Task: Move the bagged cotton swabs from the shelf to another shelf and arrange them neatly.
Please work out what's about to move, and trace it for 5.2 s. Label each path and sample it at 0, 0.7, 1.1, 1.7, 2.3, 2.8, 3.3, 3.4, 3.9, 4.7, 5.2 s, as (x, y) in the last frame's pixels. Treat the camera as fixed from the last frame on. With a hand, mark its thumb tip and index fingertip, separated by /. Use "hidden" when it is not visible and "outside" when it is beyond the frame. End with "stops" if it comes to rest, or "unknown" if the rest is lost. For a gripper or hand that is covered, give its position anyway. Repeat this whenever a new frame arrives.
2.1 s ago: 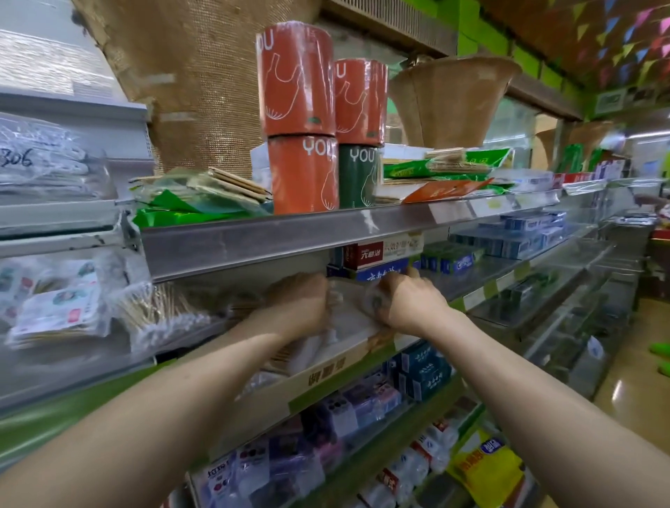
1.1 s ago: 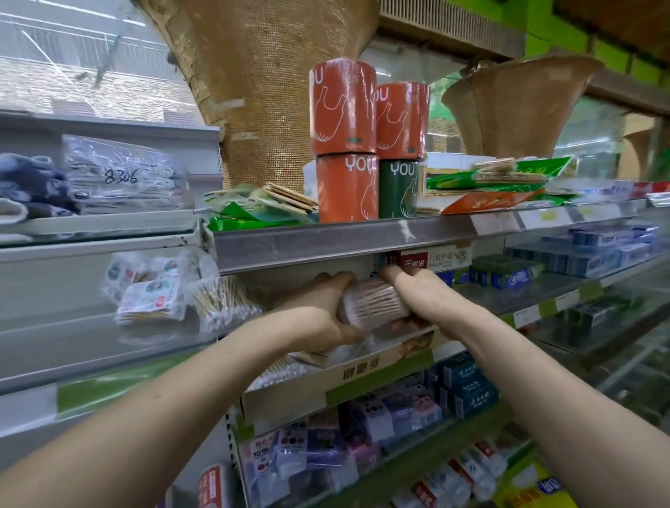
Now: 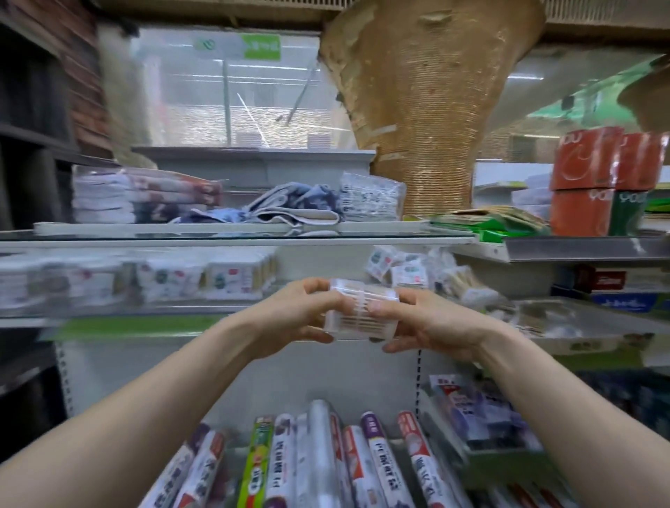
round clear tub of cotton swabs: (361, 310) (116, 320) (45, 305) (27, 283) (23, 282) (14, 285) (8, 287) (5, 286) (22, 283) (39, 280) (45, 277)
left hand: (357, 310)/(353, 298) (97, 318)/(118, 308) (28, 298)/(45, 297) (31, 259)/(41, 270) (33, 256)/(44, 277) (15, 271)/(9, 275) (8, 275)/(30, 277) (7, 275)/(34, 274) (25, 276)/(30, 268) (33, 301)/(36, 295) (36, 294)/(28, 295)
right hand: (367, 308)/(357, 304) (113, 315)/(124, 308) (35, 312)/(68, 295) (2, 278)/(23, 292) outside/(13, 288) outside/(42, 268) outside/(21, 273) outside/(22, 274) outside/(45, 266) (20, 301)/(54, 297) (39, 292)/(59, 287)

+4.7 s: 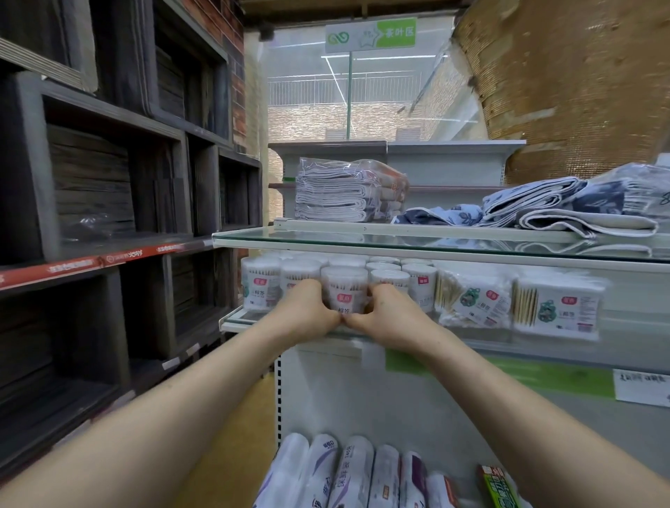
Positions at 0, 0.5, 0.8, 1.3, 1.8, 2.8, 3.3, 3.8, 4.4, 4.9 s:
left hand: (344, 315)/(338, 307) (335, 304)/(328, 305) (327, 304)/(322, 299) (345, 301)/(345, 299) (501, 335)/(503, 334) outside outside outside outside outside
right hand: (337, 315)/(354, 310) (343, 304)/(358, 299) (342, 301)/(356, 293) (378, 301)/(385, 301) (574, 355)/(567, 356) outside outside outside outside outside

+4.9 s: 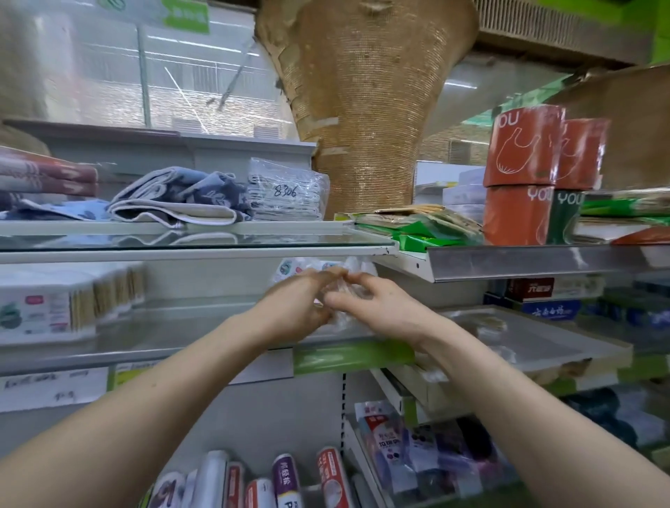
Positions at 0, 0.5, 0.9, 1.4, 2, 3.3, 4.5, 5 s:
small bag of cotton swabs: (335, 296) (289, 297) (270, 305) (230, 299) (200, 296) (165, 285) (156, 284) (156, 284)
left hand: (333, 307)/(347, 265) (292, 315)/(292, 304) (264, 310)/(262, 311) (215, 301)/(225, 299) (186, 310)/(195, 304) (148, 303)/(159, 299) (154, 306)/(161, 303) (212, 298)/(218, 298)
right hand: (322, 300)/(339, 268) (290, 294)/(288, 280) (276, 269)/(288, 305) (243, 265)/(245, 293) (203, 305)/(205, 314) (183, 294)/(183, 298) (215, 289)/(210, 296) (283, 300)/(276, 309)

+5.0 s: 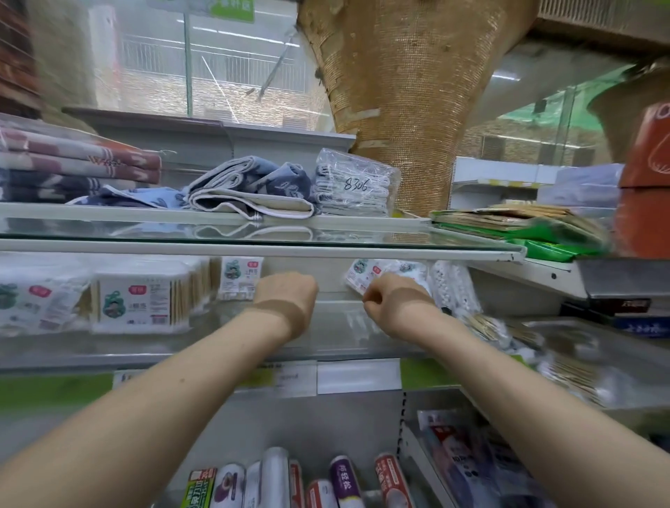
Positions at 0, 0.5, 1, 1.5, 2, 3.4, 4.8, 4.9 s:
small bag of cotton swabs: (407, 293) (407, 293) (399, 288) (387, 290) (323, 287) (303, 296) (281, 280) (281, 280)
left hand: (297, 296)/(300, 295) (323, 297)/(324, 298) (309, 301)/(311, 302) (347, 293)/(341, 304) (311, 291)/(304, 268) (295, 304)/(302, 295) unknown
right hand: (372, 302)/(363, 311) (388, 296)/(407, 295) (386, 301)/(402, 280) (417, 274)/(400, 278) (328, 312)/(329, 264) (320, 301)/(318, 305) (303, 286)/(302, 286) (304, 286)/(301, 288)

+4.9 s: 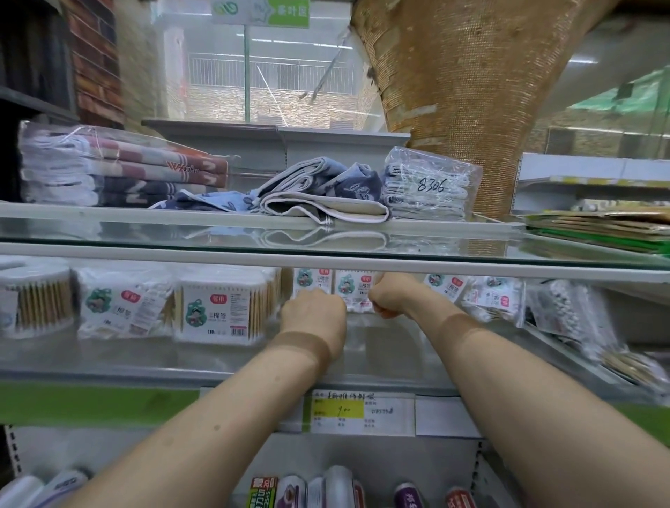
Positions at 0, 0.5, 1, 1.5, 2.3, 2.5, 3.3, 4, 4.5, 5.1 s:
small bag of cotton swabs: (355, 290) (370, 285) stops
small bag of cotton swabs: (558, 308) (558, 308) (558, 308) (570, 306) (528, 317) (513, 313) (448, 331) (440, 316) (433, 300) (414, 292)
left hand: (325, 314)/(328, 314) (340, 301)/(347, 310) (452, 312)/(449, 299) (492, 316)/(487, 311) (510, 320)/(482, 300) (476, 311)/(465, 298) (418, 324)/(416, 329) (400, 319)/(399, 315) (371, 305)/(368, 310) (357, 289)/(361, 298)
right hand: (377, 297)/(377, 300) (417, 296)/(410, 313) (522, 325)/(511, 335) (559, 316)/(577, 311) (528, 313)/(527, 302) (514, 302)/(513, 309) (444, 291)/(446, 316) (435, 318)/(442, 329) (435, 295)/(443, 306) (422, 293)/(426, 301)

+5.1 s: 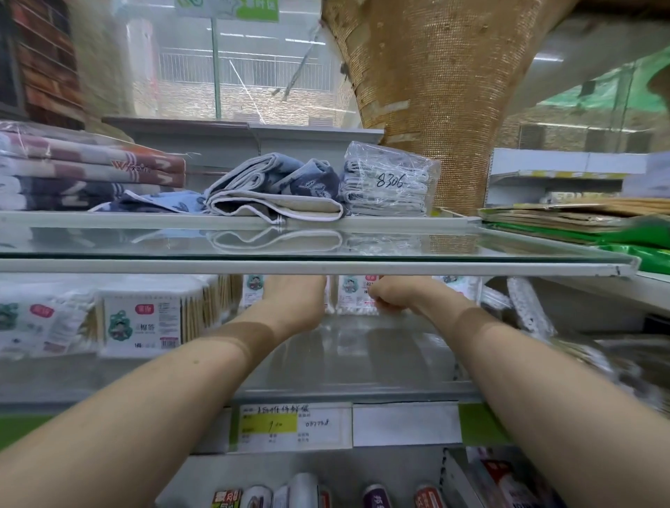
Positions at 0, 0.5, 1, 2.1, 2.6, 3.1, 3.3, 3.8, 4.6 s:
small bag of cotton swabs: (417, 284) (417, 284) (417, 284) (398, 292) (427, 300) (405, 330) (370, 336) (316, 319) (261, 298)
left hand: (310, 291)/(313, 300) (319, 291)/(323, 294) (342, 297)/(344, 298) (348, 320)/(353, 304) (346, 310)/(353, 298) (381, 315)/(368, 304) (353, 328)/(341, 322) (305, 318)/(301, 320) (251, 302)/(258, 302)
right hand: (379, 292)/(381, 300) (370, 295)/(371, 299) (413, 315)/(399, 324) (417, 277)/(422, 289) (441, 283)/(437, 286) (406, 313)/(406, 302) (378, 301)/(374, 302) (333, 318)/(335, 319) (282, 312)/(287, 315)

